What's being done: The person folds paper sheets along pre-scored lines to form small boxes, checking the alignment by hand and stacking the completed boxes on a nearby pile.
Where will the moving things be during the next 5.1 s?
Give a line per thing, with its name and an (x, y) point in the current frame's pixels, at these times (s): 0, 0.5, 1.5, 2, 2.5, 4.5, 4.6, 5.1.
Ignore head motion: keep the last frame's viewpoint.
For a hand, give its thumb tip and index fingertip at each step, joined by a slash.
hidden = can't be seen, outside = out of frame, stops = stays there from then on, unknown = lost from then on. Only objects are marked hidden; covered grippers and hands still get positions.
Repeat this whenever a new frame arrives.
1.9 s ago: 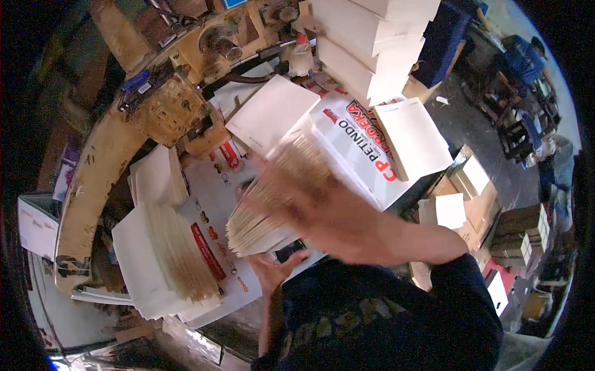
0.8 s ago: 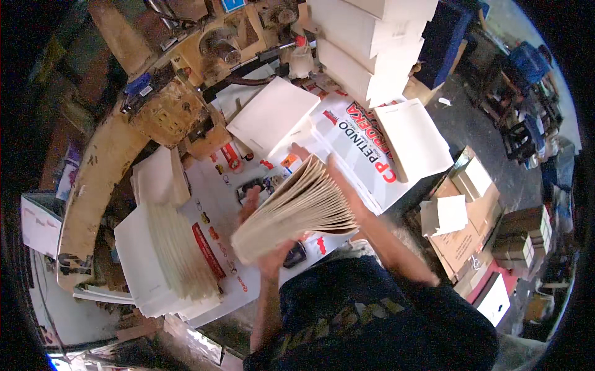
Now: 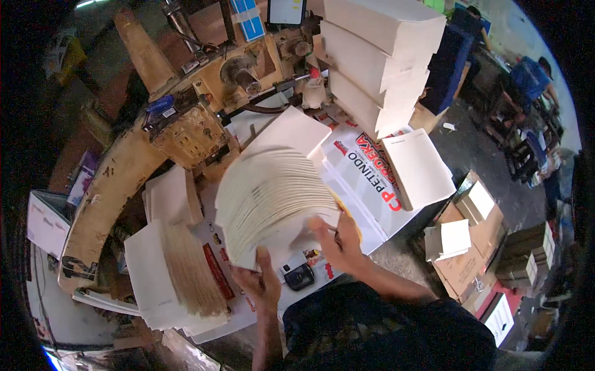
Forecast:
bundle of folded cream paper sheets: (274, 206) (277, 239) (300, 245) (313, 259) (313, 259) (295, 239) (272, 258) (277, 265)
left hand: (263, 243)/(252, 236) (275, 271)/(267, 263) (307, 278)/(274, 255) (307, 288)/(286, 270) (302, 289)/(292, 274) (291, 264)/(273, 256) (295, 268)/(284, 261) (289, 274)/(268, 256)
right hand: (311, 220)/(320, 191) (319, 250)/(317, 217) (310, 42)/(306, 13) (309, 36)/(309, 16) (312, 33)/(305, 13) (309, 232)/(332, 136) (293, 280)/(256, 203) (310, 257)/(292, 233)

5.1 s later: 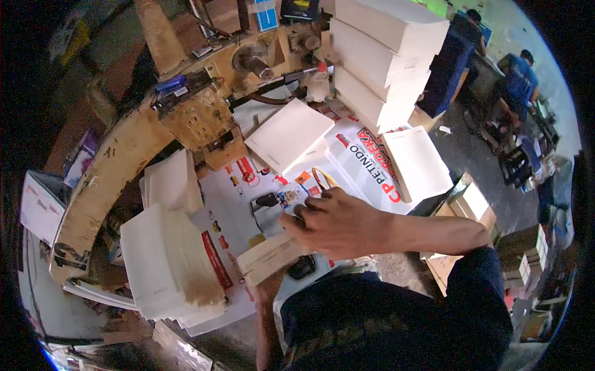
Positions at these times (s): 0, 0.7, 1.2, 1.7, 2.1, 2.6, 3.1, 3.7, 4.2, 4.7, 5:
bundle of folded cream paper sheets: (277, 252) (319, 276) (291, 233) (298, 250) (293, 248) (298, 238) (296, 223) (292, 252) (289, 233) (269, 236) (263, 241)
left hand: (287, 264)/(266, 245) (298, 304)/(282, 295) (281, 263)/(258, 246) (276, 260)/(257, 248) (275, 271)/(258, 259) (311, 250)/(292, 216) (289, 246)/(266, 230) (289, 269)/(262, 254) (271, 252)/(261, 239) (276, 251)/(284, 239) (261, 254)/(265, 243)
right hand: (314, 242)/(297, 216) (351, 290)/(347, 266) (320, 242)/(324, 204) (326, 238)/(324, 220) (325, 238)/(322, 214) (317, 249)/(317, 219) (327, 233)/(329, 188) (328, 253)/(340, 202) (333, 264)/(335, 204) (345, 273)/(356, 197) (349, 282)/(353, 201)

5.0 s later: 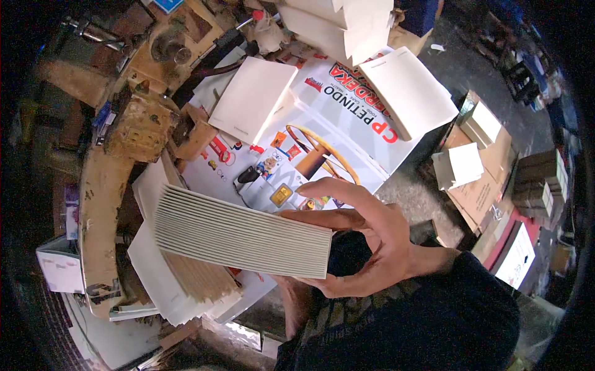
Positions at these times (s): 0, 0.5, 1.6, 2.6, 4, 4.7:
bundle of folded cream paper sheets: (242, 234) (315, 191) (407, 87) stops
thin bundle of folded cream paper sheets: (149, 185) (149, 185) (149, 185) (163, 199) (181, 235) (282, 227)
left hand: (253, 239)/(259, 223) (303, 203)/(299, 195) (160, 296)/(153, 292) (156, 204)/(140, 200) (181, 242)/(163, 224) (260, 255)/(232, 240)
right hand: (321, 284)/(304, 183) (335, 195)/(351, 169) (408, 77)/(416, 52) (311, 162)/(308, 150) (303, 172)/(301, 153) (332, 214)/(310, 178)

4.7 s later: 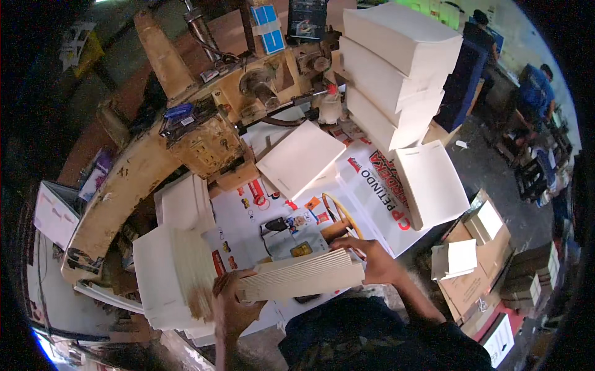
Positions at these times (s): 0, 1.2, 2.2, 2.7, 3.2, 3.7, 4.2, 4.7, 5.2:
thin bundle of folded cream paper sheets: (297, 275) (292, 261) (309, 276) (295, 265) (400, 204) (431, 178) (432, 177) hidden hidden
thick stack of folded cream paper sheets: (428, 187) (428, 187) (428, 187) (428, 187) (428, 187) (428, 187) (428, 187) (433, 183) (416, 235)
left hand: (268, 293)/(250, 271) (264, 276)/(245, 261) (298, 292)/(281, 277) (301, 271)/(271, 263) (339, 267)/(335, 227) (308, 243)/(303, 242) (311, 243)/(305, 241) (360, 237)/(354, 228) (390, 220)/(382, 226)
right hand: (345, 276)/(336, 242) (326, 267)/(331, 233) (348, 272)/(344, 242) (345, 265)/(344, 237) (431, 216)/(439, 191) (447, 173)/(448, 171) (464, 184)/(456, 179) (458, 208)/(455, 192) (420, 275)/(413, 268)

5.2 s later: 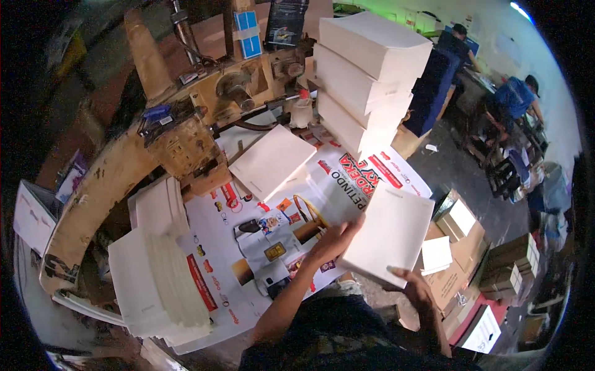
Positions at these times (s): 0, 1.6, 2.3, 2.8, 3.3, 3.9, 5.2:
thick stack of folded cream paper sheets: (389, 232) (265, 256) (260, 268) (261, 265) (252, 273) (261, 259) (258, 256)
left hand: (362, 218)/(354, 225) (261, 303)/(247, 281) (244, 310)/(242, 293) (261, 314)/(251, 295) (263, 304)/(251, 284) (273, 298)/(261, 274) (305, 266)/(286, 203)
right hand: (396, 269)/(388, 264) (308, 283)/(297, 218) (305, 281)/(297, 227) (298, 228)/(291, 202) (268, 282)/(261, 200) (293, 294)/(269, 221) (301, 276)/(288, 232)

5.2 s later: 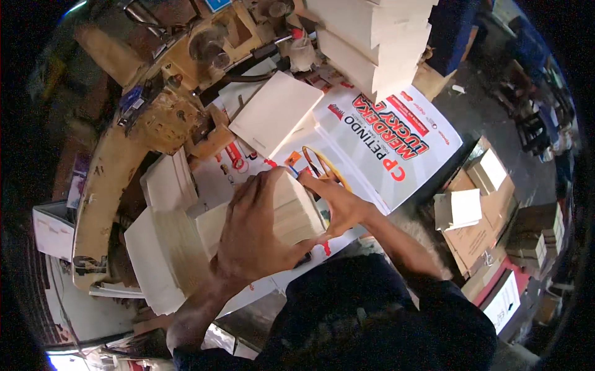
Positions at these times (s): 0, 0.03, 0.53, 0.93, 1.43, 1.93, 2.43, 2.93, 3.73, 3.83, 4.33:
thick stack of folded cream paper sheets: (265, 223) (265, 224) (258, 219) (258, 205) (275, 214) (305, 227) (307, 239) (301, 262) stops
left hand: (312, 234)/(283, 164) (312, 235)/(283, 164) (351, 248)/(334, 193) (318, 230)/(323, 185) (266, 238)/(294, 183) (291, 250)/(304, 196) (311, 247)/(314, 208) (297, 266)/(310, 236) (296, 269)/(306, 241) stops
right hand: (312, 242)/(297, 192) (312, 242)/(297, 193) (309, 239)/(292, 182) (303, 233)/(294, 180) (322, 256)/(323, 193) (348, 260)/(347, 197) (351, 243)/(343, 204) (331, 234)/(328, 225) (336, 251)/(316, 213) (339, 245)/(317, 211) (337, 267)/(320, 231)

